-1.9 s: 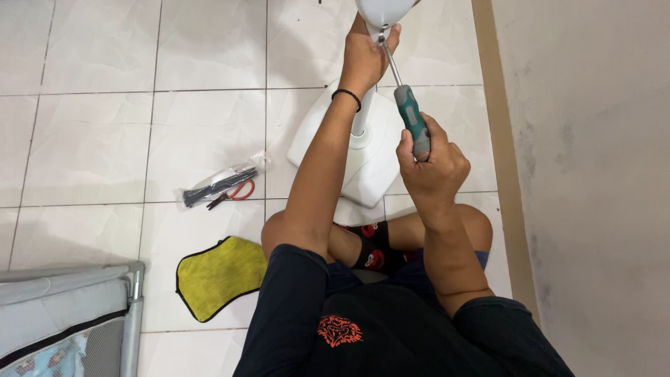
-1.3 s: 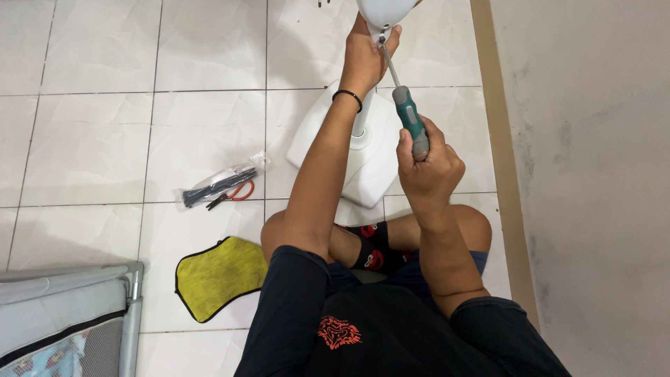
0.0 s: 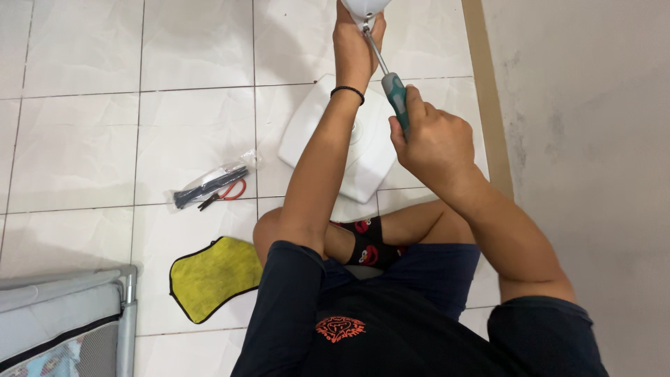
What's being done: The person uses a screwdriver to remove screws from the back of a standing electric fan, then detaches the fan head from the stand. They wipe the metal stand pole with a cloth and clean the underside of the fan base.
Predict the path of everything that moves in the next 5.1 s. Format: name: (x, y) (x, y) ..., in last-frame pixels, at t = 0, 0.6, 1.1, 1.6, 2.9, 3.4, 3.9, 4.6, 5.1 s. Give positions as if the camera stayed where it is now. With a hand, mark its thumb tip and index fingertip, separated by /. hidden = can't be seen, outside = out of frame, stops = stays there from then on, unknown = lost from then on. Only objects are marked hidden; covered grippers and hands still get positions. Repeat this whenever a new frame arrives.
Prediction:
green-handled screwdriver: (393, 87) (420, 82) (410, 70) (407, 85) (414, 64) (417, 74) (444, 97) (442, 99) (433, 97)
white standing electric fan: (364, 13) (365, 14) (359, 9) (359, 9) (361, 13) (365, 14) (402, 19) (397, 26) (396, 27)
left hand: (378, 11)/outside (390, 31)/(372, 11) (380, 10)/(371, 7) (379, 11)/(368, 5) (375, 47)/(382, 32) (387, 52)/(391, 35) (425, 32)/(406, 18) (414, 30)/(399, 25) (412, 32)/(397, 28)
right hand: (396, 122)/(412, 90) (434, 79)/(413, 89) (417, 87)/(414, 71) (405, 72)/(390, 83) (402, 71)/(392, 50) (434, 78)/(426, 92) (448, 116)/(454, 90) (456, 108)/(432, 102) (441, 119)/(448, 83)

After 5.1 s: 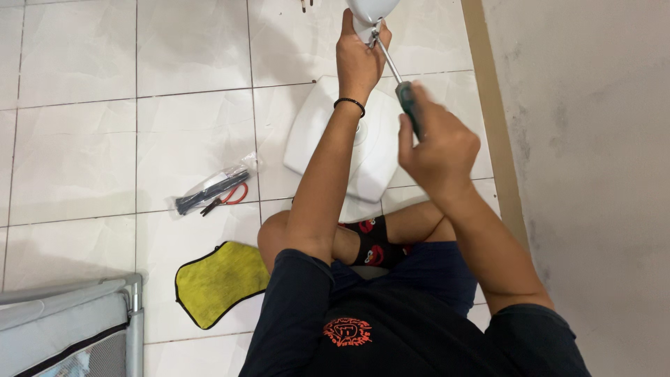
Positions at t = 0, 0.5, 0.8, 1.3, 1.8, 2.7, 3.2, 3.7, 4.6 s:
green-handled screwdriver: (404, 93) (414, 88) (405, 94) (411, 100) (406, 91) (408, 97) (415, 101) (416, 86) (406, 92)
left hand: (386, 23)/(371, 20) (386, 25)/(371, 21) (388, 26)/(371, 22) (390, 23)/(370, 22) (388, 23)/(369, 21) (388, 23)/(368, 21) (385, 41)/(370, 20) (388, 37)/(367, 16) (381, 33)/(362, 15)
right hand: (413, 115)/(418, 78) (424, 103)/(412, 79) (411, 121)/(410, 87) (441, 116)/(422, 109) (413, 117)/(413, 90) (421, 114)/(422, 90) (435, 113)/(427, 100) (425, 118)/(432, 102) (412, 123)/(422, 91)

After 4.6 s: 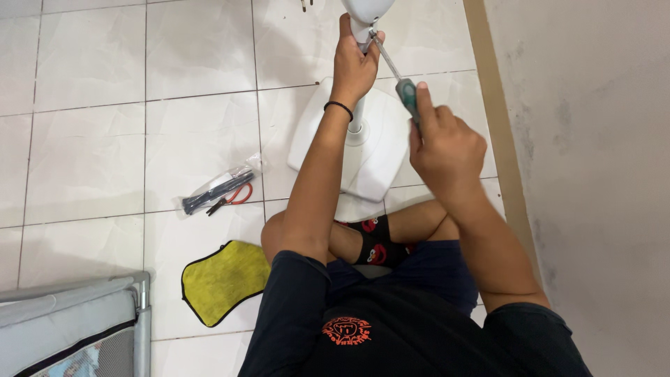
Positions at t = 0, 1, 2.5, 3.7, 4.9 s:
green-handled screwdriver: (405, 90) (401, 94) (408, 94) (439, 102) (413, 149)
left hand: (381, 32)/(362, 15) (376, 35)/(361, 22) (373, 36)/(359, 16) (362, 37)/(341, 8) (381, 19)/outside
right hand: (411, 121)/(420, 89) (411, 122)/(406, 104) (423, 100)/(407, 98) (431, 124)/(449, 110) (341, 63)/(350, 59)

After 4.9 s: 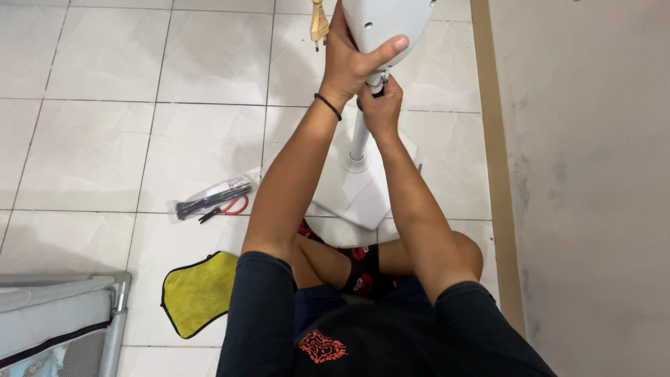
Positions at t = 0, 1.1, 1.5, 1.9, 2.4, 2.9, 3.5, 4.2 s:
green-handled screwdriver: (419, 169) (411, 187) (431, 177) (432, 134) (431, 132) (433, 127) stops
white standing electric fan: (381, 47) (369, 54) (387, 52) stops
left hand: (401, 43)/outside (338, 55)/(371, 45) (369, 61)/(391, 63) (374, 63)/(393, 66) (374, 63)/(394, 60) (375, 60)/(393, 53) stops
right hand: (355, 81)/(365, 78) (405, 181)/(427, 176) (426, 176)/(427, 179) (445, 165)/(449, 151) (445, 159)/(443, 147) (456, 144)/(428, 142) (454, 137)/(450, 129) (454, 143)/(469, 123)

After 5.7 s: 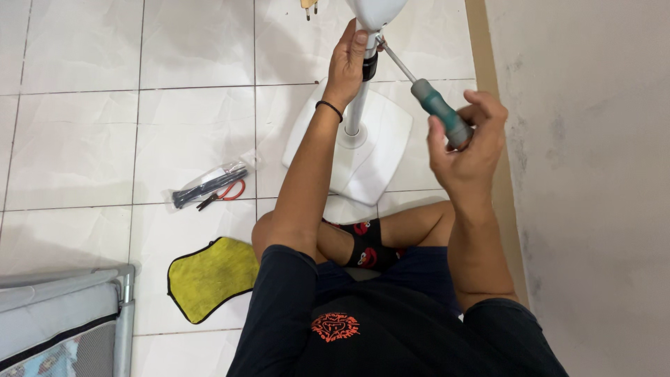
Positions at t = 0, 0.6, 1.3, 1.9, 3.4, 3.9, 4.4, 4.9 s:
green-handled screwdriver: (425, 94) (425, 96) (433, 146) (425, 173) stops
white standing electric fan: (373, 24) (373, 26) (376, 21) (364, 41) (370, 5) (356, 0) (349, 13) (340, 22)
left hand: (362, 34)/(380, 29) (362, 35)/(381, 31) (363, 40)/(369, 27) (354, 52)/(364, 43) (396, 12)/outside (383, 15)/outside (382, 25)/outside (369, 37)/outside
right hand: (435, 119)/(464, 95) (430, 119)/(457, 98) (433, 148)/(444, 150) (369, 172)/(364, 165) (345, 63)/(355, 60) (333, 72)/(346, 62) (326, 84)/(342, 78) (324, 84)/(339, 73)

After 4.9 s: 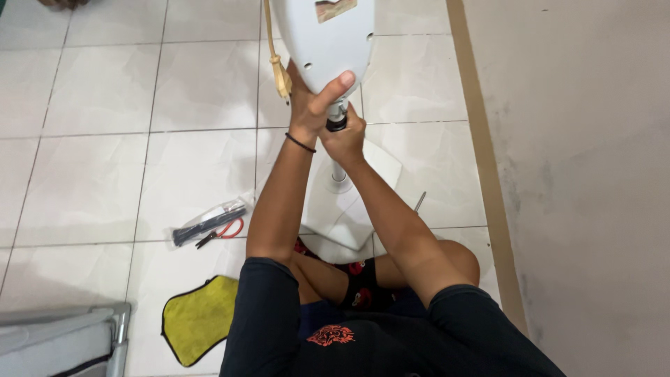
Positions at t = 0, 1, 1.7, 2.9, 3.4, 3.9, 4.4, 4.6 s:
white standing electric fan: (329, 65) (319, 70) (330, 65) (364, 62) (380, 61) (375, 51) (387, 58) (389, 55)
left hand: (352, 76)/(329, 46) (339, 82)/(322, 54) (324, 130)/(314, 82) (373, 131)/(369, 120) (375, 133)/(371, 121) (376, 129)/(369, 119) (382, 135)/(376, 124) (384, 135)/(377, 123)
right hand: (317, 118)/(330, 109) (308, 129)/(322, 120) (323, 124)/(349, 81) (339, 107)/(342, 89) (344, 99)/(350, 83) (342, 94)/(351, 75) (351, 93)/(358, 78) (349, 90)/(358, 79)

